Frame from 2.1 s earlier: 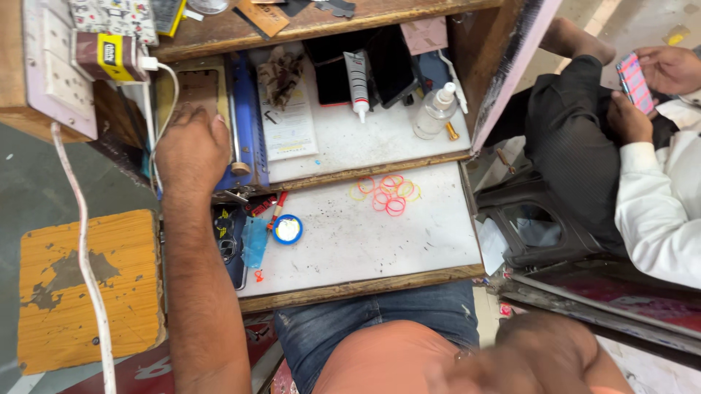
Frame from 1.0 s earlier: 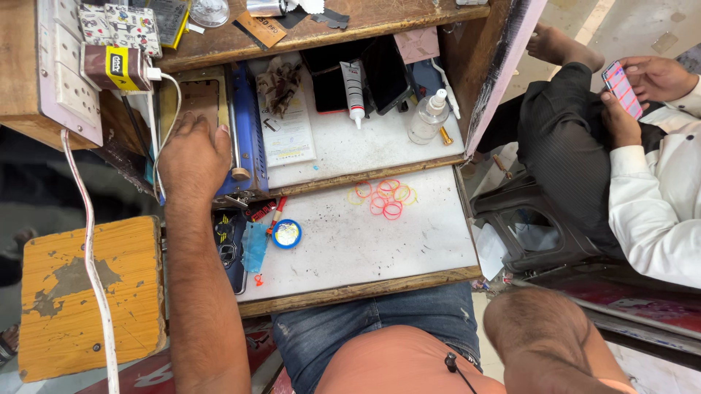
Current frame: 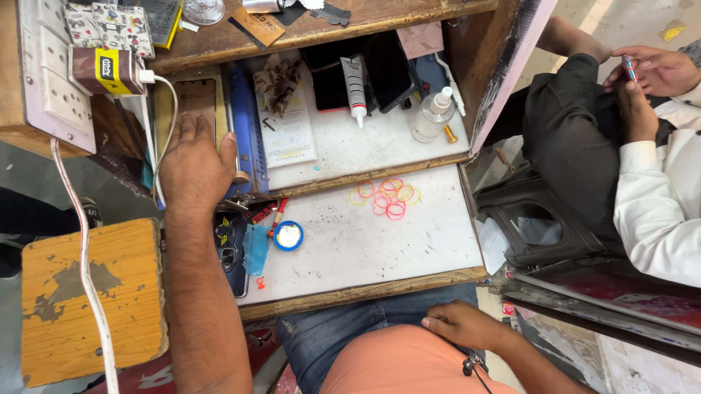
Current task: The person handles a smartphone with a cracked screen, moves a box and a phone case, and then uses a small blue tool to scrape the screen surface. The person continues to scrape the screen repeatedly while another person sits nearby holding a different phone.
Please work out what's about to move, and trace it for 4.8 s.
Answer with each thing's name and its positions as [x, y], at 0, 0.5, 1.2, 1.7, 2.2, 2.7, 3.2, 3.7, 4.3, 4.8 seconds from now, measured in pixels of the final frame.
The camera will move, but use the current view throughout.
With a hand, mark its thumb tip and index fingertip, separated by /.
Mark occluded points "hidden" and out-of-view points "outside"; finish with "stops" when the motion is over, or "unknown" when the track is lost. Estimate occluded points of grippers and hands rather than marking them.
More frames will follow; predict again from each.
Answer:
left hand: [232, 136]/[199, 118] [250, 145]/[200, 115] [239, 138]/[202, 114] [231, 104]/[208, 93] [247, 101]/[207, 78] [245, 103]/[205, 79] [244, 105]/[206, 78] [243, 104]/[205, 78] [242, 106]/[205, 78] [243, 111]/[202, 80]
right hand: [422, 322]/[438, 332] [420, 298]/[432, 316] [418, 294]/[420, 304] [415, 291]/[422, 307] [417, 292]/[426, 310] [416, 294]/[424, 312] [416, 292]/[423, 308] [418, 289]/[421, 304] [477, 203]/[479, 191] [451, 191]/[453, 185]

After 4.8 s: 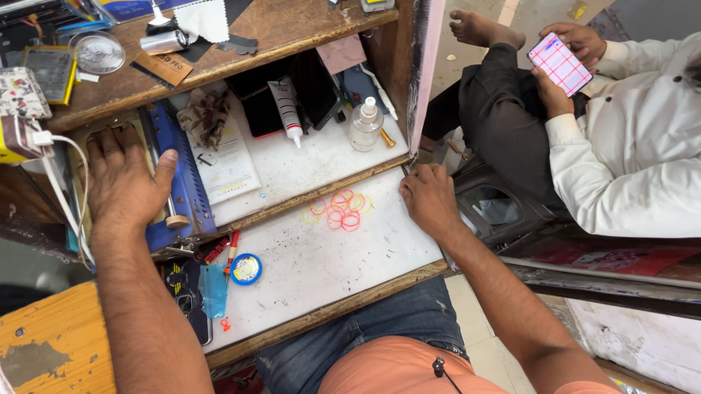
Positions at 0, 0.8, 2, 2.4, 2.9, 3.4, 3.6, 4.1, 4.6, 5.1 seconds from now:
cracked black smartphone screen: [122, 162] [122, 162] [122, 162] [122, 162] [122, 162] [122, 162] [122, 162] [122, 162] [116, 154] [138, 152]
left hand: [174, 150]/[124, 124] [168, 145]/[137, 133] [161, 141]/[142, 143] [136, 151]/[127, 142] [136, 155]/[119, 149] [130, 145]/[121, 158] [130, 146]/[123, 160] [142, 159]/[121, 158] [140, 150]/[121, 150] [173, 156]/[113, 145]
right hand: [403, 192]/[404, 186] [439, 228]/[435, 209] [398, 231]/[390, 214] [393, 238]/[392, 214] [391, 240]/[394, 215] [396, 237]/[395, 215] [394, 238]/[394, 215] [390, 243]/[393, 217] [395, 237]/[390, 215] [394, 235]/[386, 216]

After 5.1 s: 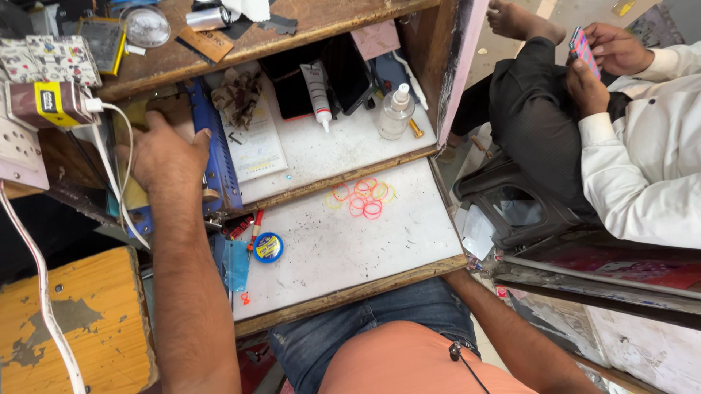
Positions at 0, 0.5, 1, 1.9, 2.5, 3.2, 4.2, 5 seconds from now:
cracked black smartphone screen: [174, 127] [289, 171] [346, 235] [359, 242] stops
small round blue wire spool: [267, 247] [267, 247] [267, 247] [273, 249] [322, 278] [324, 271] [326, 286] [302, 281]
small red screwdriver: [255, 228] [255, 228] [255, 228] [278, 232] stops
left hand: [206, 134]/[152, 119] [272, 193]/[272, 195] [344, 251]/[334, 234] [286, 248]/[262, 230] [317, 283]/[315, 273] [322, 275]/[310, 256] [325, 291]/[314, 280] [303, 283]/[298, 272]
right hand: [416, 226]/[409, 206] [485, 206]/[480, 201] [393, 250]/[385, 233] [364, 262]/[353, 245] [373, 257]/[371, 261] [360, 300]/[357, 300] [385, 291]/[379, 304] [367, 256]/[367, 254]

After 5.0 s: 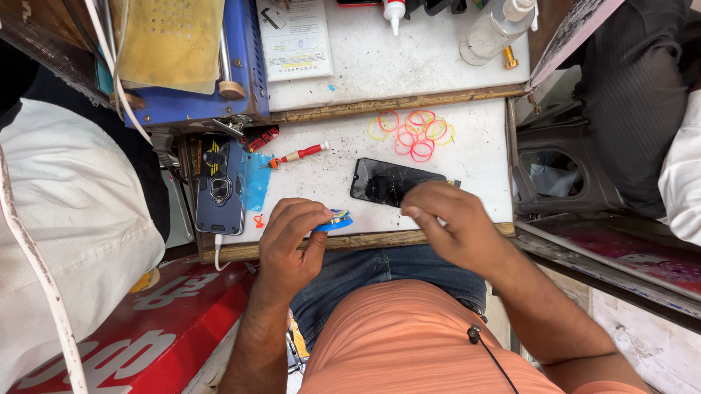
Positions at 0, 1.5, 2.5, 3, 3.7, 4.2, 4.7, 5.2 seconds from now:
small round blue wire spool: [330, 221] [318, 173] [316, 182] [316, 183] [317, 182] [320, 192] stops
left hand: [329, 224]/[328, 212] [336, 183]/[351, 161] [359, 206]/[352, 168] [358, 205]/[351, 165] [360, 202]/[353, 160] [358, 206]/[353, 163] stops
right hand: [412, 209]/[409, 206] [378, 164]/[375, 154] [380, 163]/[378, 155] [382, 158]/[384, 151] [382, 156]/[390, 152] [377, 155]/[389, 152] [379, 157]/[394, 157] [382, 160]/[395, 160]

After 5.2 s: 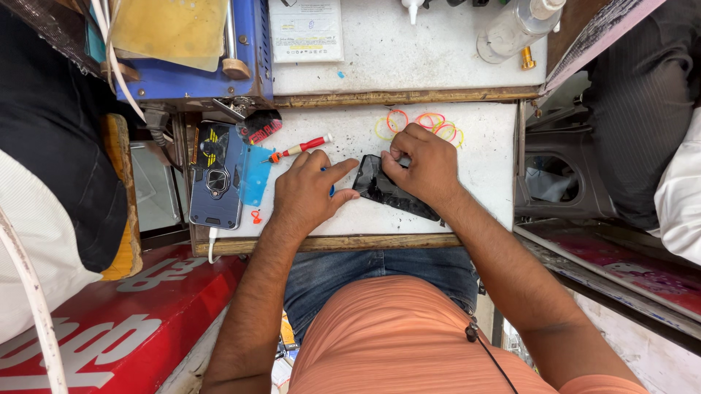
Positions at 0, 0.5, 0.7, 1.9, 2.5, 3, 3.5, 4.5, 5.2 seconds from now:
left hand: [359, 202]/[356, 162] [358, 200]/[351, 167] [358, 199]/[350, 159] [358, 194]/[350, 152] [358, 193]/[352, 152] [359, 193]/[353, 165] [358, 197]/[351, 175] [359, 196]/[349, 180] [359, 197]/[349, 181]
right hand: [385, 155]/[398, 157] [383, 151]/[396, 151] [384, 144]/[398, 145] [384, 144]/[400, 145] [386, 145]/[403, 148] [390, 149]/[400, 153] [402, 166]/[407, 165] [407, 167]/[412, 167] [409, 169]/[416, 171]

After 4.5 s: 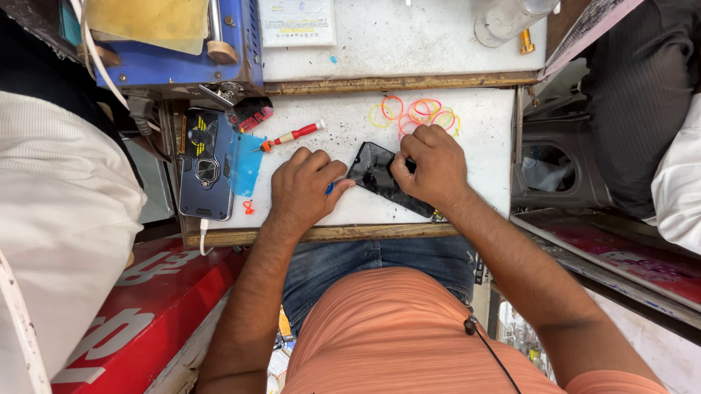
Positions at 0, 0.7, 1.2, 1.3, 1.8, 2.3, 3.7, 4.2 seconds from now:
left hand: [353, 187]/[344, 170] [353, 187]/[344, 171] [354, 186]/[341, 174] [353, 186]/[342, 170] [354, 185]/[344, 170] [353, 186]/[342, 171] [360, 210]/[345, 164] [383, 203]/[392, 147]
right hand: [402, 156]/[408, 156] [404, 159]/[411, 160] [405, 158]/[413, 161] [408, 161]/[414, 163] [407, 161]/[416, 164] [413, 157]/[420, 162] [415, 164]/[422, 169] [423, 165]/[438, 164]

